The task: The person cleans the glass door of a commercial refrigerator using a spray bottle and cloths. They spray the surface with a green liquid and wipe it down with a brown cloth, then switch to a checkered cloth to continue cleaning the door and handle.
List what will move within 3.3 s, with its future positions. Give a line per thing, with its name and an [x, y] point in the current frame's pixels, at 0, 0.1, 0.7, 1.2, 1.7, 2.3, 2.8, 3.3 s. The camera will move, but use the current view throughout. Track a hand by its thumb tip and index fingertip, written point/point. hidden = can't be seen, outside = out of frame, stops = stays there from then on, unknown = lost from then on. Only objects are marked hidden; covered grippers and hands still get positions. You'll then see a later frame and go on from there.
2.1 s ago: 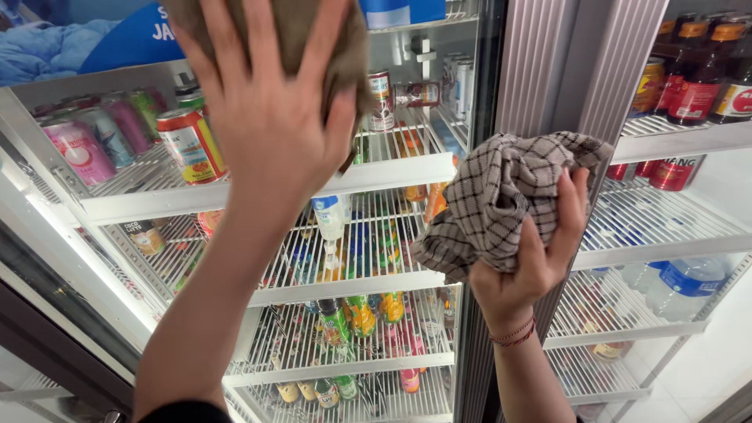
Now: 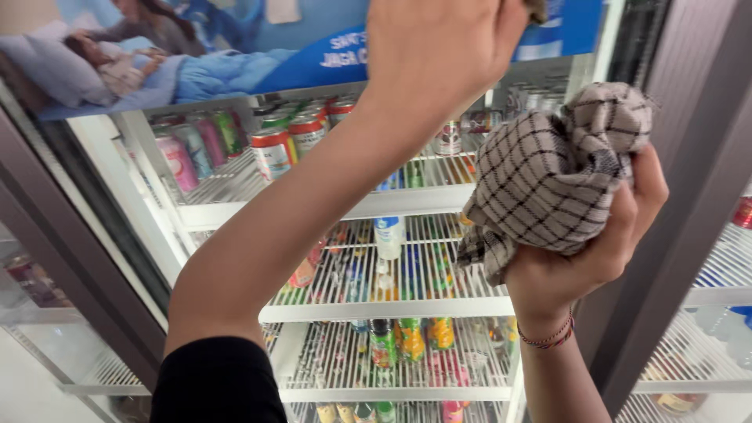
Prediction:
brown cloth: hidden [462, 18] outside outside [146, 210] [269, 271] [334, 254] [398, 238]
checkered cloth: [552, 176] [518, 174] [466, 138] [398, 132] [328, 222] [359, 295] [468, 366] [517, 374]
right hand: [529, 179]/[608, 158] [493, 179]/[562, 160] [447, 150]/[483, 121] [386, 151]/[407, 130] [314, 234]/[337, 221] [335, 303]/[370, 284] [447, 392]/[497, 382] [501, 414]/[579, 403]

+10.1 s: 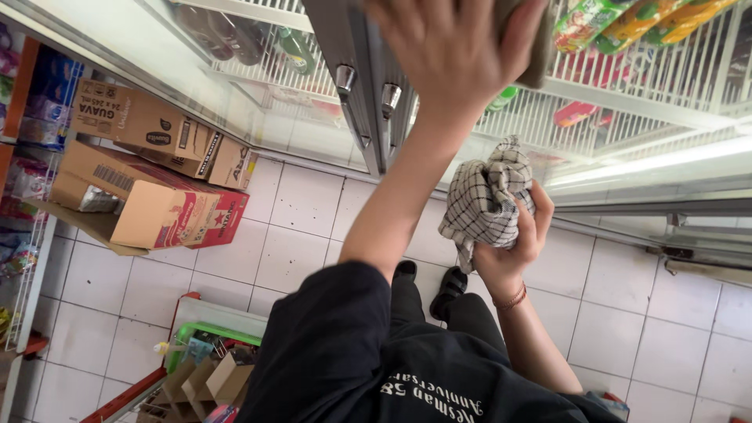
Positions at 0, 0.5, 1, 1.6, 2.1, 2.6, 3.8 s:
brown cloth: hidden [443, 63] [429, 108] [417, 141] [504, 155] [559, 130] [541, 155]
checkered cloth: [485, 202] [521, 222] [502, 210] [500, 208] [545, 212] [556, 214] [573, 218]
right hand: [484, 217]/[510, 195] [522, 237]/[540, 213] [500, 222]/[516, 205] [492, 211]/[511, 209] [528, 220]/[558, 229] [543, 218]/[575, 220] [562, 216]/[587, 221]

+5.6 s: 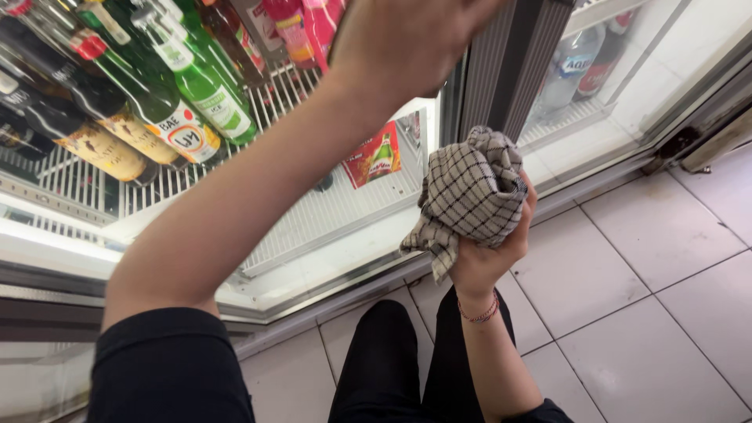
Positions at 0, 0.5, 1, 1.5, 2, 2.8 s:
brown cloth: [338, 41] [403, 193] [388, 120] [209, 220] [313, 162] [284, 192]
checkered cloth: [470, 194] [491, 212] [435, 212] [378, 221] [352, 219] [350, 220]
left hand: [449, 39]/outside [408, 209]/[445, 191] [379, 116]/[381, 99] [165, 211]/[141, 192] [306, 173]/[322, 157] [281, 172]/[270, 157]
right hand: [466, 217]/[503, 179] [485, 229]/[519, 199] [435, 236]/[461, 201] [384, 237]/[394, 207] [358, 245]/[356, 201] [355, 238]/[342, 203]

